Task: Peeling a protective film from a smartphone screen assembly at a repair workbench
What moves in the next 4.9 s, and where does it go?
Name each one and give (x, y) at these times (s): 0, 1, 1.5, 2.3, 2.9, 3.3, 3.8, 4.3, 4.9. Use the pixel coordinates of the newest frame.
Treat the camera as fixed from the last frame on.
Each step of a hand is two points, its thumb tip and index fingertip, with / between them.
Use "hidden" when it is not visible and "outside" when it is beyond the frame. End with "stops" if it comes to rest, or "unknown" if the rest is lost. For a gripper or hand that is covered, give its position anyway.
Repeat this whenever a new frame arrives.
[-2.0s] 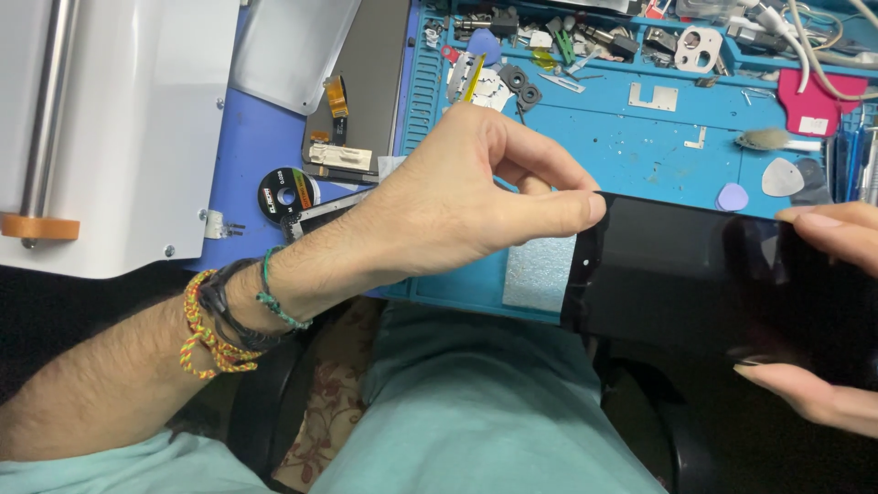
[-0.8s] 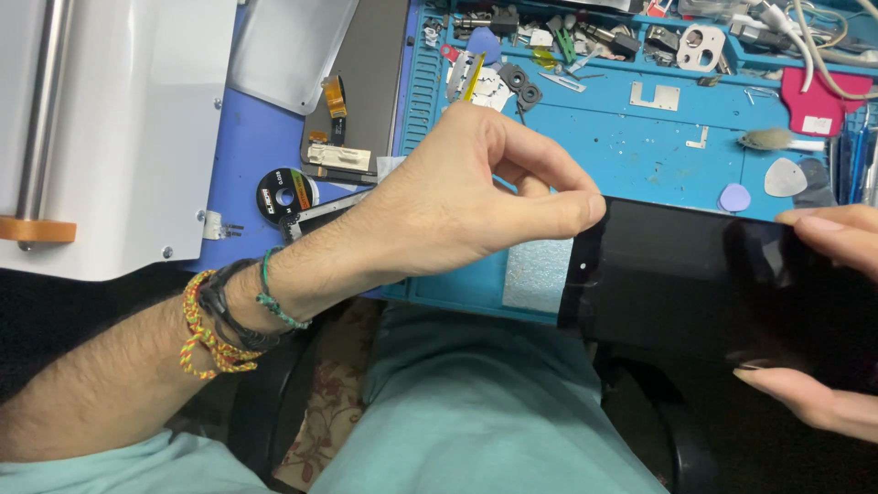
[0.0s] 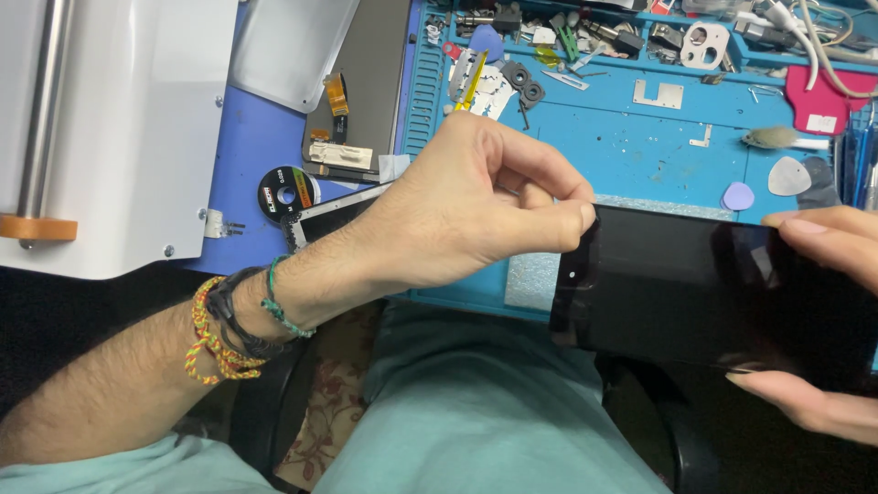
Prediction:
left hand: (591, 221)/(591, 237) (598, 217)/(595, 232) (596, 204)/(600, 228) (588, 227)/(602, 234) (609, 227)/(598, 240) (615, 205)/(611, 228) (601, 224)/(610, 235) (612, 223)/(605, 235) (596, 216)/(609, 234)

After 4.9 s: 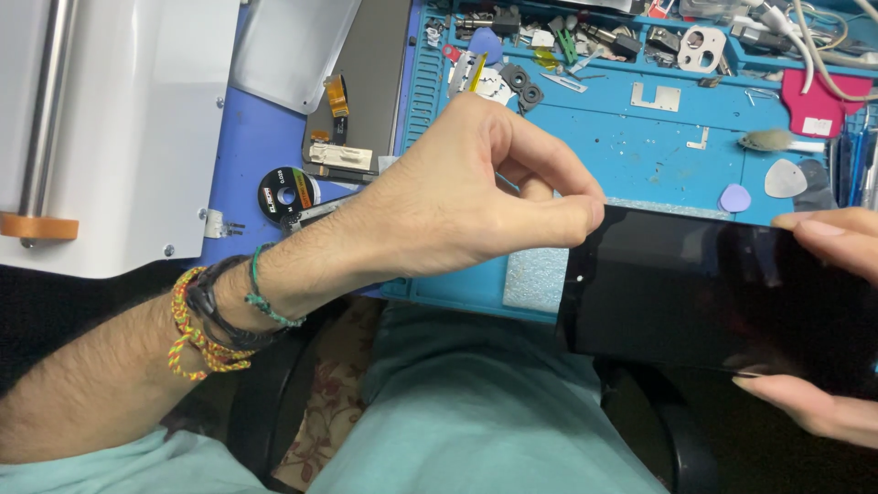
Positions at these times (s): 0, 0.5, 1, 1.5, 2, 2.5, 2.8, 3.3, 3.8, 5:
black smartphone screen assembly: (727, 299) (724, 301) (735, 288) (727, 292) (734, 289) (728, 293) (729, 291) (734, 280) stops
left hand: (594, 215)/(607, 233) (596, 235)/(602, 242) (611, 207)/(599, 238) (598, 222)/(593, 243) (605, 213)/(595, 239) (597, 231)/(592, 251) (602, 233)/(596, 254) (596, 224)/(584, 254) (597, 232)/(559, 257) (594, 245)/(530, 260)

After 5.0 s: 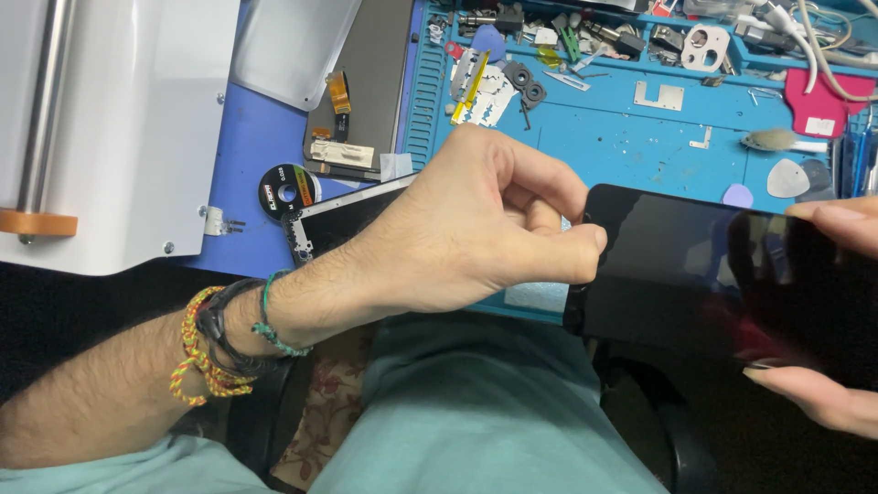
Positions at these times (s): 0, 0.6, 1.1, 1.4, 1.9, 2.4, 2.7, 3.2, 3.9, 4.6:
left hand: (600, 244)/(536, 260) (581, 204)/(592, 241) (559, 197)/(588, 234) (587, 223)/(582, 258) (598, 248)/(534, 274) (607, 250)/(543, 270) (609, 245)/(528, 263) (598, 250)/(571, 276) (602, 238)/(585, 268) (599, 262)/(566, 282)

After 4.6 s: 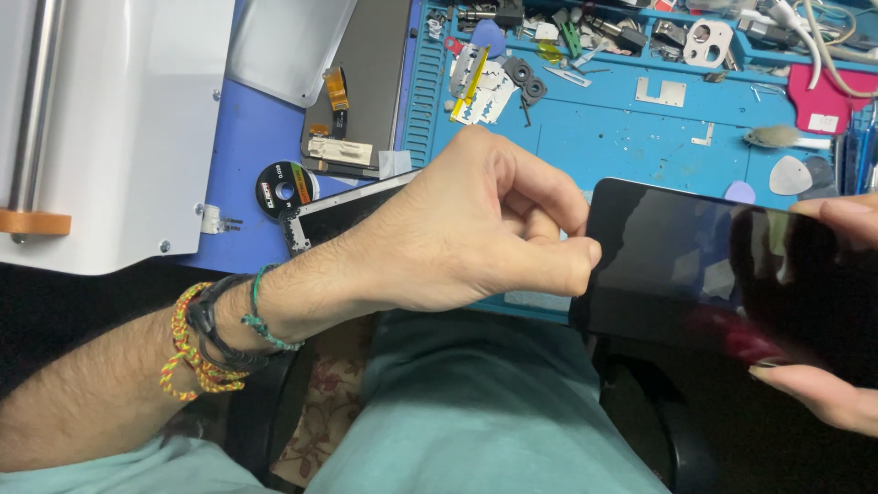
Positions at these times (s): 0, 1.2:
left hand: (601, 261)/(567, 281) (584, 288)/(593, 312)

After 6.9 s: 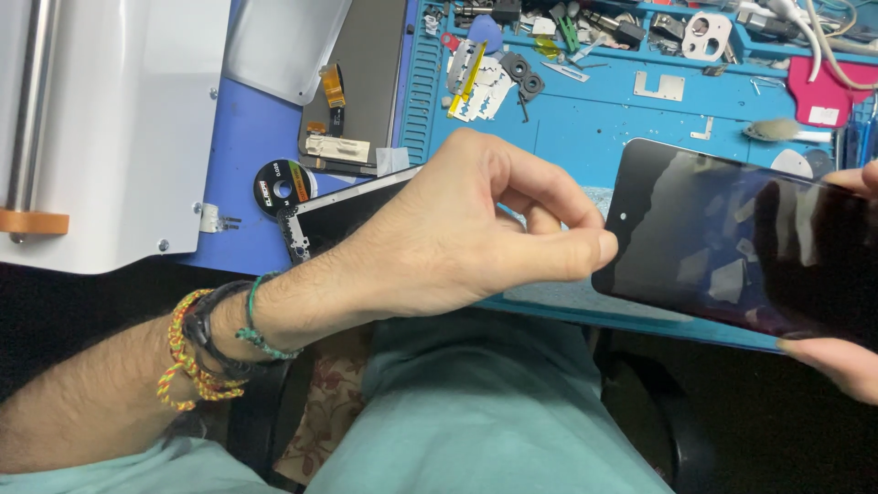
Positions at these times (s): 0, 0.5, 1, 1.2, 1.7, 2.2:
left hand: (608, 242)/(592, 272) (598, 264)/(577, 281) (609, 257)/(590, 276) (605, 251)/(593, 276) (603, 270)/(578, 287) (611, 259)/(593, 284)

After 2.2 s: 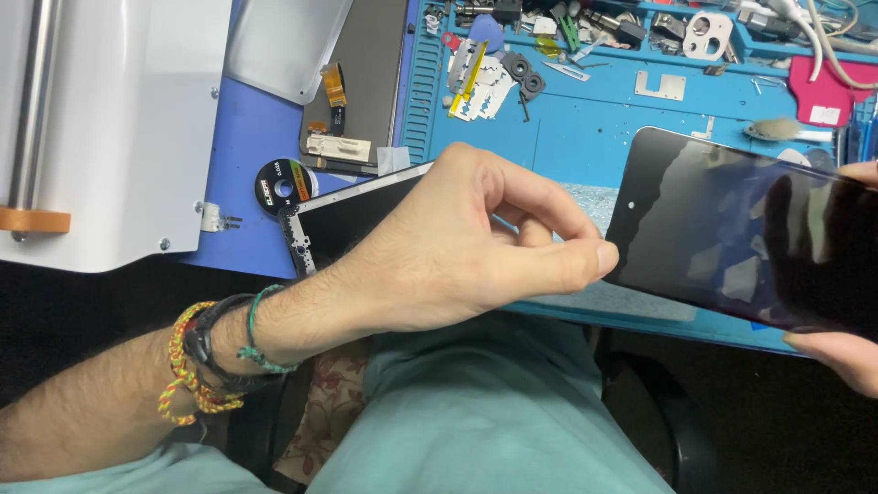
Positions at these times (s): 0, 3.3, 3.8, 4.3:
left hand: (613, 257)/(595, 282) (606, 259)/(584, 272) (605, 268)/(578, 282) (608, 261)/(573, 280)

